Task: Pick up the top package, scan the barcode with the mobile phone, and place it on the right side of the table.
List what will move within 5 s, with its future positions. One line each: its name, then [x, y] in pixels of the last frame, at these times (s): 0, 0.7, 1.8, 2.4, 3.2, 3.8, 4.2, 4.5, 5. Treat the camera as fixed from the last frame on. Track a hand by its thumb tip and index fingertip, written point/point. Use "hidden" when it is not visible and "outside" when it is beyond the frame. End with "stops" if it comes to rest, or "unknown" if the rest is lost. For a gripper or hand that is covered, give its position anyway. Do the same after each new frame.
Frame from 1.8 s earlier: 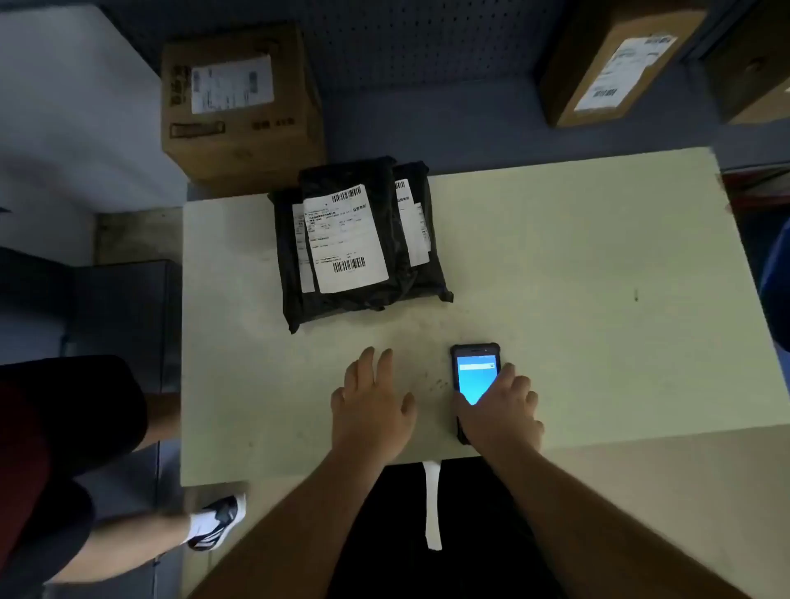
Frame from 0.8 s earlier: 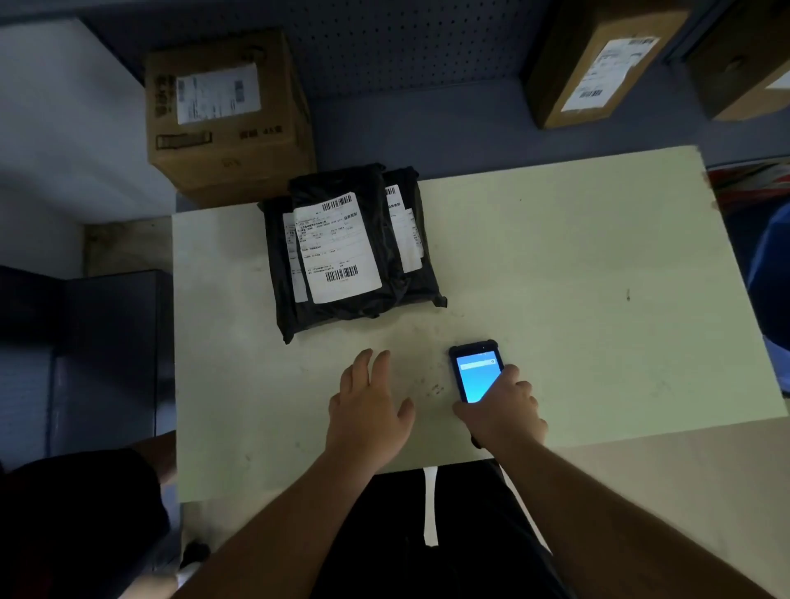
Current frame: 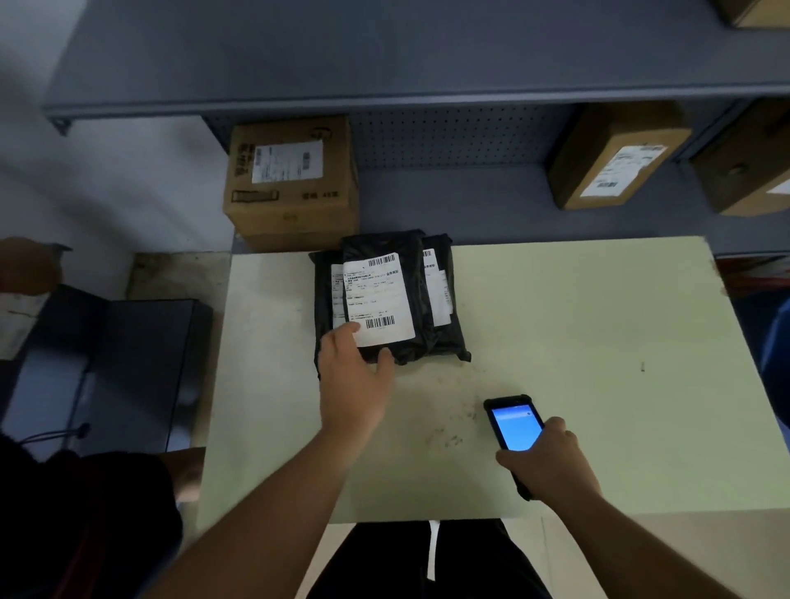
black mobile phone scanner: [521, 442] [544, 446] [559, 416] [537, 432] [527, 449] [529, 444] [575, 428] [630, 411] [706, 404]
black package with white label: [386, 296] [388, 296] [409, 300] [428, 314] [429, 325] [431, 327] [467, 322] [508, 316] [570, 309]
left hand: [383, 352]/[358, 327] [412, 327]/[350, 331] [413, 344]/[407, 328] [429, 376]/[413, 350] [426, 387]/[405, 357] [429, 388]/[406, 359] [468, 377]/[443, 355] [510, 362]/[490, 349] [571, 351]/[557, 339]
right hand: [504, 459]/[540, 441] [527, 466]/[559, 448] [545, 441]/[569, 415] [518, 457]/[542, 424] [503, 477]/[526, 443] [505, 471]/[529, 437] [554, 451]/[573, 425] [612, 432]/[623, 410] [684, 418]/[693, 406]

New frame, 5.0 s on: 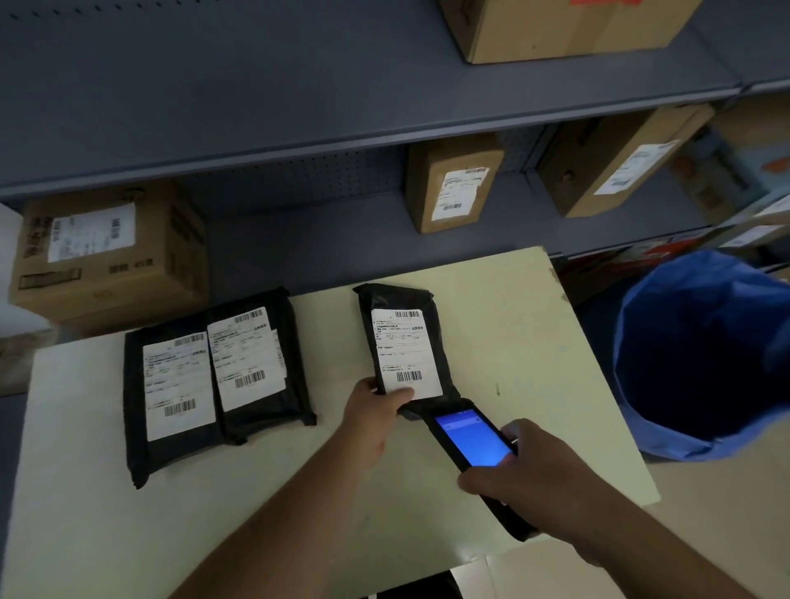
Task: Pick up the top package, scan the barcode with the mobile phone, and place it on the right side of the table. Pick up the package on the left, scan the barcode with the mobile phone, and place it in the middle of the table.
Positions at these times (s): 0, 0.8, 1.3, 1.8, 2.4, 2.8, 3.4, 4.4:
black mobile phone scanner: [486, 459] [531, 452] [501, 452] [401, 461] [301, 487] [258, 503] [245, 509] [255, 505]
black package with white label: [406, 350] [462, 322] stops
left hand: [410, 396]/[397, 385] [460, 358]/[447, 343] [433, 366]/[405, 349] [361, 378]/[340, 361] [264, 405]/[246, 379] [174, 429]/[154, 412] [197, 426]/[151, 436] [191, 434]/[168, 436]
right hand: [463, 482]/[488, 457] [514, 463]/[534, 446] [482, 466]/[506, 449] [380, 489]/[409, 457] [274, 523]/[313, 481] [227, 541]/[271, 493] [211, 545]/[258, 500] [221, 539]/[270, 496]

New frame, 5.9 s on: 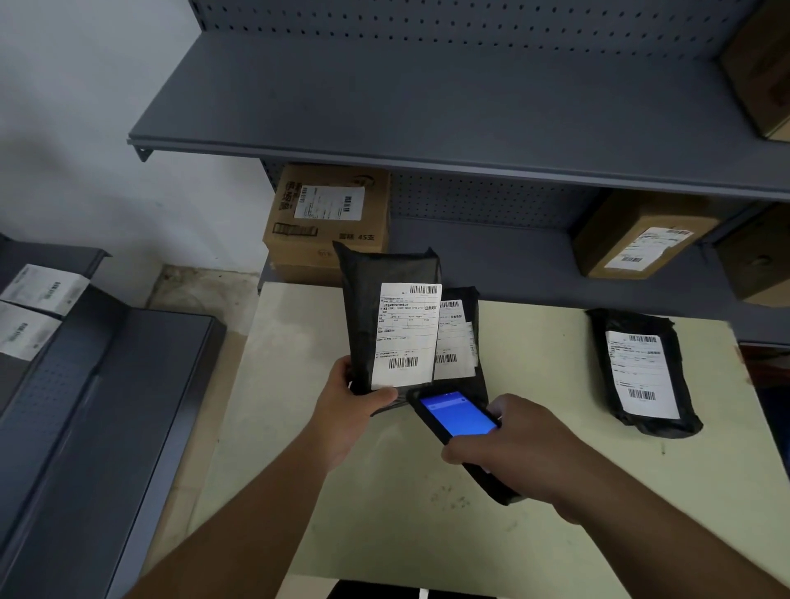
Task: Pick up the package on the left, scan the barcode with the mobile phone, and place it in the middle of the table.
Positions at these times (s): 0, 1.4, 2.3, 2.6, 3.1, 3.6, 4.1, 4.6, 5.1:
black mobile phone scanner: [469, 437] [575, 444] [715, 475] [731, 479] [730, 477] [659, 464] [591, 450] [555, 444] [572, 452]
wide black package with white label: [395, 326] [475, 337] [561, 358] [570, 356] [584, 359] stops
left hand: [391, 396]/[370, 362] [489, 391]/[469, 376] [583, 401]/[535, 383] [579, 396]/[550, 380] [588, 400]/[559, 379] [554, 385]/[528, 349] [476, 369]/[451, 343] [446, 373]/[408, 363] [469, 378]/[424, 382]
right hand: [445, 453]/[471, 432] [553, 458]/[573, 444] [695, 478]/[710, 475] [712, 479]/[723, 475] [709, 479]/[732, 485] [643, 470]/[657, 465] [574, 461]/[590, 453] [537, 455]/[555, 448] [554, 462]/[572, 456]

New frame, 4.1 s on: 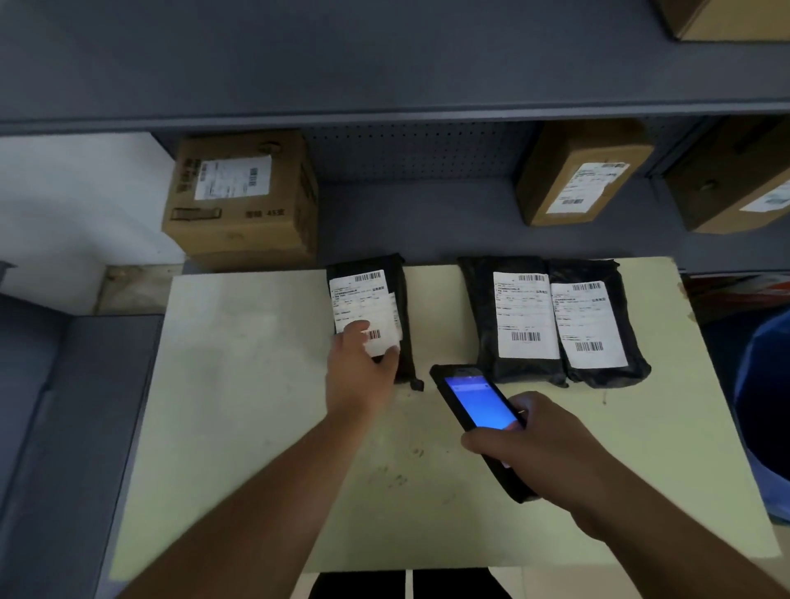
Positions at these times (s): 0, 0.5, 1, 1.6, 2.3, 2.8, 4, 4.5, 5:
black mobile phone scanner: [490, 425] [454, 422] [475, 427] [487, 433] [476, 442] [447, 441] [423, 460] [477, 459] [579, 466]
black package with overlapping white labels: [369, 321] [372, 322] [371, 321] [382, 318] [386, 335] [372, 332] [373, 339] [410, 328] [498, 321]
left hand: [391, 345]/[365, 320] [364, 352]/[329, 345] [393, 354]/[350, 363] [404, 352]/[354, 352] [386, 386]/[380, 380] [370, 405]/[358, 380] [366, 418]/[350, 381] [409, 401]/[400, 379] [499, 385]/[493, 375]
right hand: [468, 440]/[493, 426] [431, 438]/[458, 425] [453, 442]/[478, 430] [465, 446]/[489, 428] [452, 460]/[482, 442] [423, 461]/[456, 442] [393, 485]/[433, 457] [449, 481]/[485, 459] [558, 481]/[584, 464]

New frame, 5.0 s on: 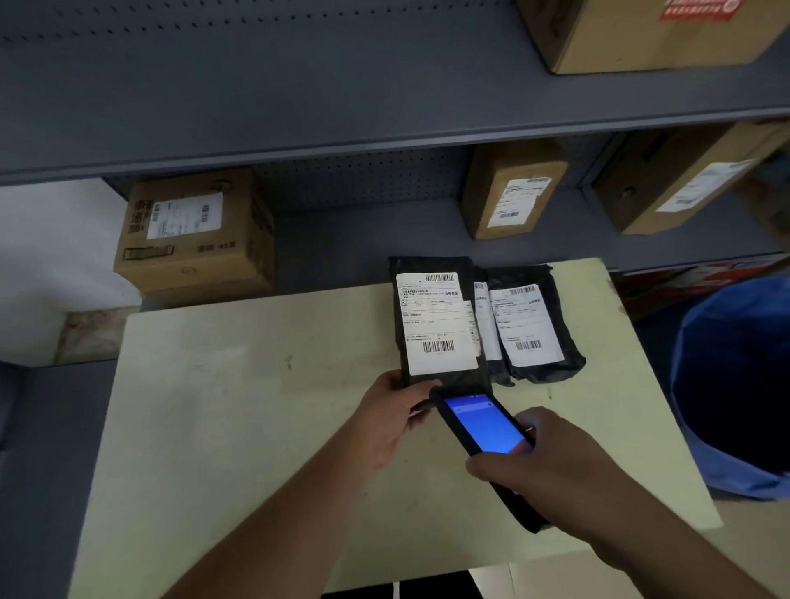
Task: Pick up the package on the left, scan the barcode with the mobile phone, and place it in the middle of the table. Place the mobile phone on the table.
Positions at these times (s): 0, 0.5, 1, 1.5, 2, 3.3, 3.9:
black mobile phone scanner: [495, 448] [564, 439] [587, 439] [564, 443] [472, 440] [372, 477] [373, 496]
black package with overlapping white labels: [437, 327] [493, 314] [517, 311] [511, 316] stops
left hand: [438, 386]/[433, 378] [507, 363]/[495, 353] [537, 357]/[522, 357] [486, 341]/[481, 360] [394, 355]/[379, 361] [312, 446]/[300, 429] [296, 475]/[284, 452]
right hand: [474, 463]/[502, 447] [544, 448]/[565, 435] [566, 447]/[586, 428] [542, 451]/[566, 434] [454, 455]/[480, 431] [349, 497]/[387, 475] [347, 509]/[393, 487]

